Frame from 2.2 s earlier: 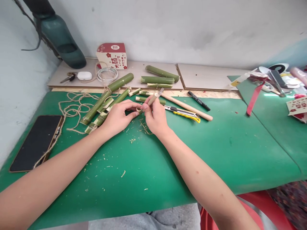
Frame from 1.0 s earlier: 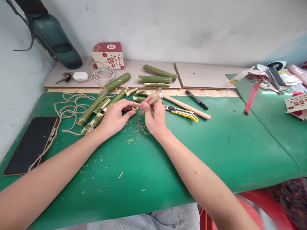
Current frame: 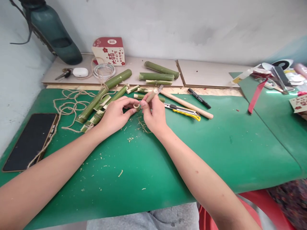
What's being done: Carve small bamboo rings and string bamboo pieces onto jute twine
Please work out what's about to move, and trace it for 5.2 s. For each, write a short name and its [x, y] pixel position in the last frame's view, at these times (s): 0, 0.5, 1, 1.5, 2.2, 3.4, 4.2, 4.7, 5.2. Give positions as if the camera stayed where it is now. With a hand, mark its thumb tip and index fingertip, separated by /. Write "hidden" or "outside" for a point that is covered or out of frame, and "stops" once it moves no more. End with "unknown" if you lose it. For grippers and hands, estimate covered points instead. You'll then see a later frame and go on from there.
wooden-handled carving tool: [150, 97] [152, 99] [147, 99] [151, 99] [152, 97] [153, 99] [147, 98] [158, 99] [159, 97]
left hand: [137, 109]/[141, 104] [136, 109]/[140, 103] [136, 110]/[141, 104] [136, 110]/[140, 104] [137, 109]/[140, 104] [136, 109]/[141, 104] [136, 109]/[141, 104] [137, 110]/[140, 103] [137, 110]/[130, 106]
right hand: [142, 100]/[144, 104] [142, 101]/[144, 105] [141, 101]/[143, 106] [142, 101]/[144, 105] [143, 99]/[145, 102] [143, 101]/[144, 103] [140, 101]/[142, 105] [150, 98]/[150, 99] [152, 93]/[154, 96]

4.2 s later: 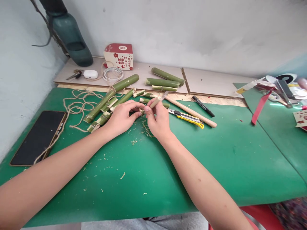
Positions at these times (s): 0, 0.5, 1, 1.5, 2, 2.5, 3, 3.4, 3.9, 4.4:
wooden-handled carving tool: [154, 103] [164, 104] [165, 102] [164, 102] [165, 103] [163, 103] [154, 103] [158, 104] [155, 103] [159, 103]
left hand: [142, 112]/[146, 108] [142, 114]/[146, 107] [142, 113]/[136, 109] [143, 115]/[141, 108] [141, 110]/[142, 110] [140, 110]/[146, 106] stops
right hand: [147, 106]/[148, 110] [156, 103]/[157, 104] [158, 99]/[161, 101] [158, 99]/[161, 102] [157, 101]/[158, 103] [156, 102]/[156, 103] [148, 105]/[149, 108] [150, 104]/[150, 107] [147, 106]/[148, 108] [149, 104]/[151, 105]

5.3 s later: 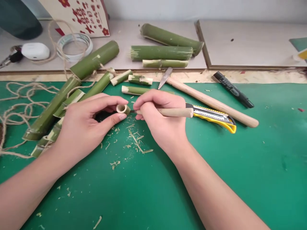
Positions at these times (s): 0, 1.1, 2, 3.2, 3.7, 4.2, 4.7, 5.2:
small bamboo ring: [123, 110] [123, 110] [123, 110] [120, 114] [125, 114] stops
wooden-handled carving tool: [168, 112] [166, 110] [163, 107] [163, 105] [166, 106] [159, 109] [155, 116] [170, 112]
left hand: [127, 113]/[129, 104] [126, 114]/[129, 105] [126, 115]/[130, 104] [117, 116]/[128, 110] [125, 118]/[134, 108] [122, 117]/[133, 108] [126, 117]/[134, 110] [129, 118]/[131, 108]
right hand: [145, 105]/[135, 110] [141, 107]/[133, 113] [143, 104]/[136, 111] [142, 103]/[140, 112] [140, 101]/[138, 112] [137, 106]/[135, 117] [135, 108]/[132, 117] unknown

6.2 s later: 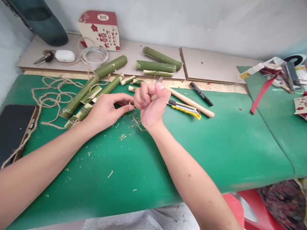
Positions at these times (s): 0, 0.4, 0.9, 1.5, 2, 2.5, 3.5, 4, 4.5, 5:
small bamboo ring: [132, 104] [132, 104] [133, 104] [133, 104] [133, 104] [132, 105] [132, 104] [132, 104] [127, 97] [125, 97]
wooden-handled carving tool: [153, 98] [147, 98] [154, 98] [154, 96] [154, 97] [155, 99] [142, 99] [160, 100] [165, 93] [140, 103]
left hand: [136, 106]/[138, 103] [137, 108]/[137, 104] [136, 106]/[138, 102] [136, 106]/[139, 101] [136, 106]/[138, 101] [136, 107]/[135, 100] [135, 107]/[135, 105] [135, 106]/[136, 101] [128, 95]/[128, 88] [123, 93]/[125, 87]
right hand: [144, 73]/[145, 97] [157, 78]/[145, 102] [163, 70]/[152, 97] [158, 75]/[149, 96] [169, 72]/[152, 98] [173, 73]/[154, 99] [143, 84]/[142, 106] [172, 77]/[159, 100] [177, 80]/[157, 100] [133, 99]/[128, 94]

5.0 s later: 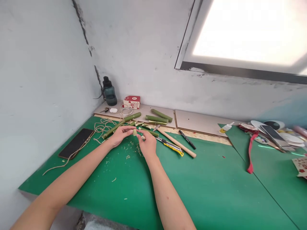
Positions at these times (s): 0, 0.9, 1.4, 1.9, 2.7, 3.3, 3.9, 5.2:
small bamboo ring: [135, 132] [129, 132] [130, 132] [133, 139] [136, 143] [135, 142] [135, 144] [135, 146]
left hand: [134, 130]/[136, 128] [133, 130]/[132, 129] [133, 134]/[135, 128] [137, 137]/[138, 135] [139, 143]/[140, 141] stops
right hand: [139, 134]/[137, 131] [141, 133]/[142, 133] [143, 132]/[143, 132] [148, 132]/[145, 138] [149, 130]/[147, 142] [147, 132]/[146, 142] stops

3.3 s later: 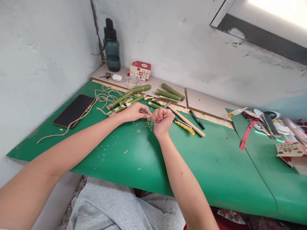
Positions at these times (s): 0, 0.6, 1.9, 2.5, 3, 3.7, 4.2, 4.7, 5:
small bamboo ring: [149, 118] [148, 120] [149, 122] [149, 119] [150, 120] [151, 119] [146, 107] [149, 122] [148, 125]
wooden-handled carving tool: [163, 116] [164, 117] [161, 117] [161, 116] [163, 117] [170, 116] [168, 113] [163, 108] [161, 111]
left hand: [151, 118]/[150, 117] [150, 118]/[150, 117] [150, 119]/[150, 118] [150, 119]/[151, 118] [151, 119]/[151, 118] [151, 119]/[150, 116] [148, 107]/[146, 106] [151, 118]/[150, 117] [150, 102]/[152, 108]
right hand: [168, 107]/[163, 119] [169, 107]/[163, 120] [170, 106]/[162, 120] [168, 105]/[163, 120] [169, 106]/[163, 120] [177, 106]/[168, 119] [172, 105]/[165, 116] [159, 112]/[156, 110] [161, 117]/[155, 110]

